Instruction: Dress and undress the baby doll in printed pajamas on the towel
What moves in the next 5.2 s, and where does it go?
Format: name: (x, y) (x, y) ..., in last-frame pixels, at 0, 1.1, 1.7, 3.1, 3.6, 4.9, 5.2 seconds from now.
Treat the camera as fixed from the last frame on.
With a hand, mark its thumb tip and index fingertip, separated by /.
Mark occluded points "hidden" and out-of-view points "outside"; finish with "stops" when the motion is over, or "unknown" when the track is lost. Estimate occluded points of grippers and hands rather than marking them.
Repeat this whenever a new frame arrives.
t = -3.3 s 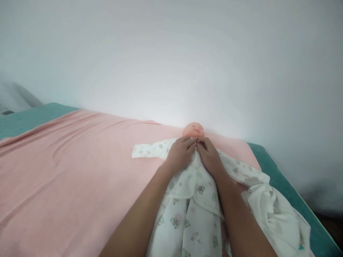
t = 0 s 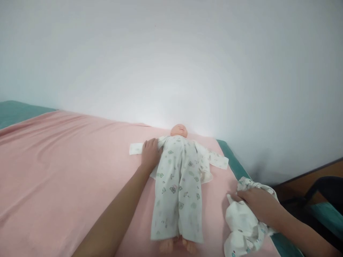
baby doll with white cloth body: (179, 153) (179, 153) (180, 154) (180, 154) (180, 153) (168, 150) (172, 154)
bear-print pajama top: (201, 161) (154, 153) (155, 154) (159, 154) (214, 163) (200, 163) (202, 166)
white pajama top with teal print: (248, 220) (251, 199) stops
left hand: (161, 147)/(160, 140) (150, 140)/(152, 139) (149, 141)/(151, 137) (155, 146)/(157, 137) (155, 149)/(157, 139) (191, 141)/(193, 137) (196, 149)/(197, 144)
right hand: (235, 193)/(242, 203) (158, 145)/(159, 137) (162, 143)/(162, 138) (164, 142)/(162, 138) (199, 153)/(196, 144) (216, 149)/(213, 146) (218, 147)/(218, 146)

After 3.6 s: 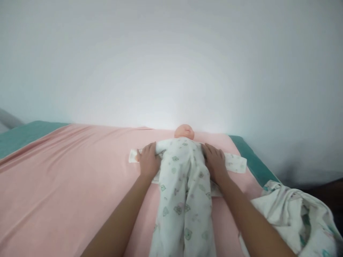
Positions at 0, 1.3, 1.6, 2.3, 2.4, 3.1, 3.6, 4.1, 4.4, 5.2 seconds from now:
baby doll with white cloth body: (183, 156) (169, 154) (175, 158) (180, 154) stops
bear-print pajama top: (226, 166) (208, 167) (211, 170) (215, 161) stops
bear-print pajama pants: (185, 200) (185, 200) (185, 200) (185, 200) (185, 200) (178, 207) (177, 212) (178, 212) (178, 216) (178, 217)
left hand: (154, 155)/(156, 143) (194, 141)/(197, 137) (201, 151)/(203, 145) (168, 143)/(170, 141) (169, 144)/(170, 141) (166, 158)/(168, 157) (166, 161)/(169, 162) (164, 163)/(166, 166) (161, 164)/(161, 174) (162, 174)/(160, 170)
right hand: (206, 154)/(202, 145) (227, 149)/(223, 145) (229, 146)/(229, 145) (188, 152)/(188, 143) (185, 155)/(188, 142) (183, 162)/(184, 145) (177, 168)/(179, 166) (174, 167)/(183, 172) (176, 170)/(189, 179) (194, 179)/(201, 189)

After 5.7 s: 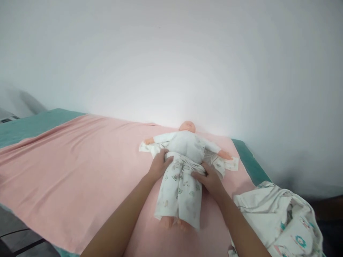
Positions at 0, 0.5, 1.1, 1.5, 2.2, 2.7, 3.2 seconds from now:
bear-print pajama pants: (180, 188) (180, 191) (178, 196) (175, 201) outside hidden (4, 209)
left hand: (172, 156)/(169, 153) (169, 181)/(166, 179) (167, 180)/(169, 173) (165, 196)/(167, 191) outside (84, 133)/(60, 112) (22, 70)/outside
right hand: (193, 171)/(194, 168) (200, 171)/(205, 179) (188, 212)/(189, 200) (178, 242)/(186, 209) outside unknown

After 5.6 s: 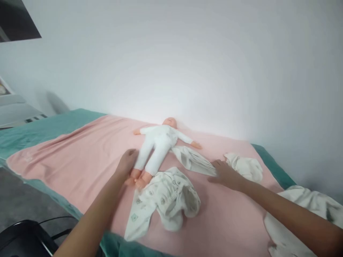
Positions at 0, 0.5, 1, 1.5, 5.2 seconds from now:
bear-print pajama top: (206, 163) (216, 161) (266, 189) (265, 251) hidden
bear-print pajama pants: (167, 198) (169, 191) (204, 195) outside hidden
left hand: (140, 150)/(138, 150) (178, 211)/(178, 190) (221, 164)/(218, 167) (286, 224)/(246, 160) unknown
right hand: (208, 177)/(208, 167) (230, 158)/(228, 162) (263, 146)/(248, 162) (244, 204)/(242, 208) (250, 167)/(258, 165)

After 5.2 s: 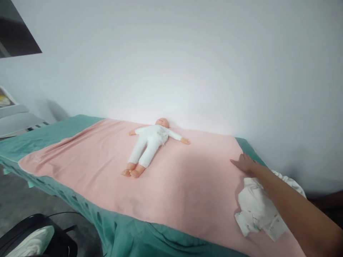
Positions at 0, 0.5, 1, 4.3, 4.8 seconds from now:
white pajama top with teal print: (263, 207) (263, 207) (275, 212) (194, 176) (299, 168)
right hand: (231, 156)/(238, 154) (274, 198)/(270, 183) (276, 184)/(275, 177) (220, 150)/(210, 151) (257, 115)/(255, 121)

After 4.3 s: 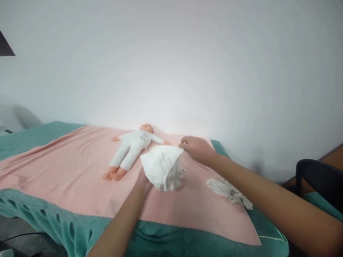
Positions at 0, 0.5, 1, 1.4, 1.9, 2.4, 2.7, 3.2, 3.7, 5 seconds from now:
white pajama top with teal print: (163, 167) (208, 148) (201, 159) (179, 161) (198, 214) (190, 181) (184, 185) (183, 178) (181, 167) (181, 175)
right hand: (188, 148)/(182, 149) (205, 119)/(205, 123) (220, 145)/(222, 151) (193, 161)/(188, 144) (191, 156)/(194, 153) (185, 157)/(187, 159) (179, 155)/(188, 152) (190, 154)/(202, 151) (208, 148)/(208, 154) (183, 156)/(187, 150)

